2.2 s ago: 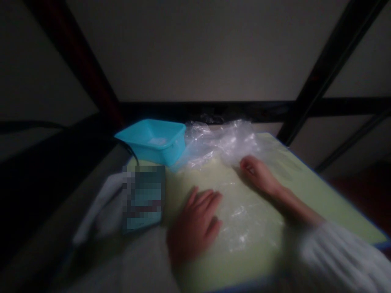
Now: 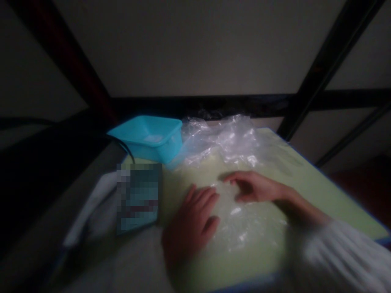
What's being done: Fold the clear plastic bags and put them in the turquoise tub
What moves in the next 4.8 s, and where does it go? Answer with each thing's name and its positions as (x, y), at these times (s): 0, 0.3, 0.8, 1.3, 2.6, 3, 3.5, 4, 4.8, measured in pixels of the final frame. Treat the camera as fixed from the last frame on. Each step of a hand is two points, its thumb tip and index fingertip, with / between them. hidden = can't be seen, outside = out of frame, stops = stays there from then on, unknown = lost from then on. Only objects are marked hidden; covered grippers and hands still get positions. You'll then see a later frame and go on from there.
clear plastic bag: (238, 215) (237, 213) (227, 226) (228, 236) (225, 226) stops
left hand: (214, 217)/(222, 198) (216, 219)/(224, 215) (223, 242)/(231, 237) unknown
right hand: (236, 199)/(223, 182) (245, 184)/(235, 183) (240, 189)/(224, 183) (235, 215)/(211, 205) (247, 176)/(236, 171) (231, 194)/(215, 181) (231, 215)/(212, 190) (231, 212)/(214, 187) (237, 192)/(222, 174)

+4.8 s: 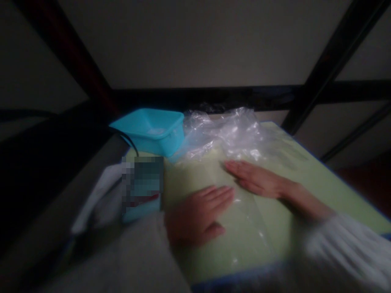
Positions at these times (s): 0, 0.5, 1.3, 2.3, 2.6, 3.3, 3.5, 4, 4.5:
clear plastic bag: (227, 216) (227, 217) (228, 212) (232, 214) (231, 215) (231, 217) (231, 223) (237, 227) (231, 213)
left hand: (226, 233)/(237, 200) (229, 238)/(241, 203) (244, 270)/(256, 240) (205, 189)/(206, 185) (207, 191)/(208, 187) (208, 192)/(209, 192) (210, 193)/(213, 196) (211, 197)/(215, 200) (213, 194)/(218, 205)
right hand: (239, 186)/(225, 168) (240, 184)/(225, 167) (240, 182)/(226, 165) (238, 196)/(242, 202) (234, 186)/(235, 200) (237, 188)/(237, 201) (243, 206)/(233, 203) (273, 267)/(241, 250) (260, 233)/(241, 239)

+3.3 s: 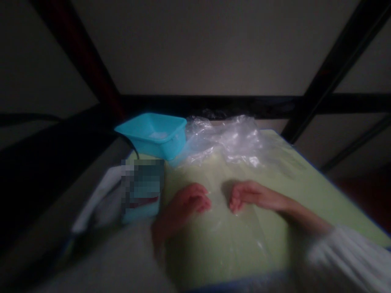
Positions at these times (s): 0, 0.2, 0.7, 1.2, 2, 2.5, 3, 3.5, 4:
clear plastic bag: (227, 223) (228, 229) (233, 234) (228, 219) (221, 187) (223, 190) (224, 195) (224, 200) (226, 201)
left hand: (206, 197)/(207, 197) (208, 199)/(210, 202) (209, 202)/(213, 205) (211, 200)/(215, 211) (204, 189)/(210, 195) (203, 191)/(203, 193) (205, 207)/(199, 206) (209, 209)/(199, 202) (208, 212)/(198, 202)
right hand: (235, 194)/(235, 207) (239, 212)/(230, 210) (268, 277)/(236, 258) (254, 241)/(236, 246) (242, 177)/(235, 168) (245, 194)/(241, 170) (249, 197)/(242, 173) (248, 208)/(234, 177) (247, 198)/(235, 177)

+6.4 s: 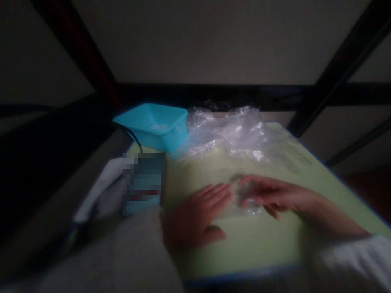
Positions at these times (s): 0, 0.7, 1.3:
right hand: (255, 203)/(240, 187) (259, 207)/(238, 197) (257, 202)/(238, 193)

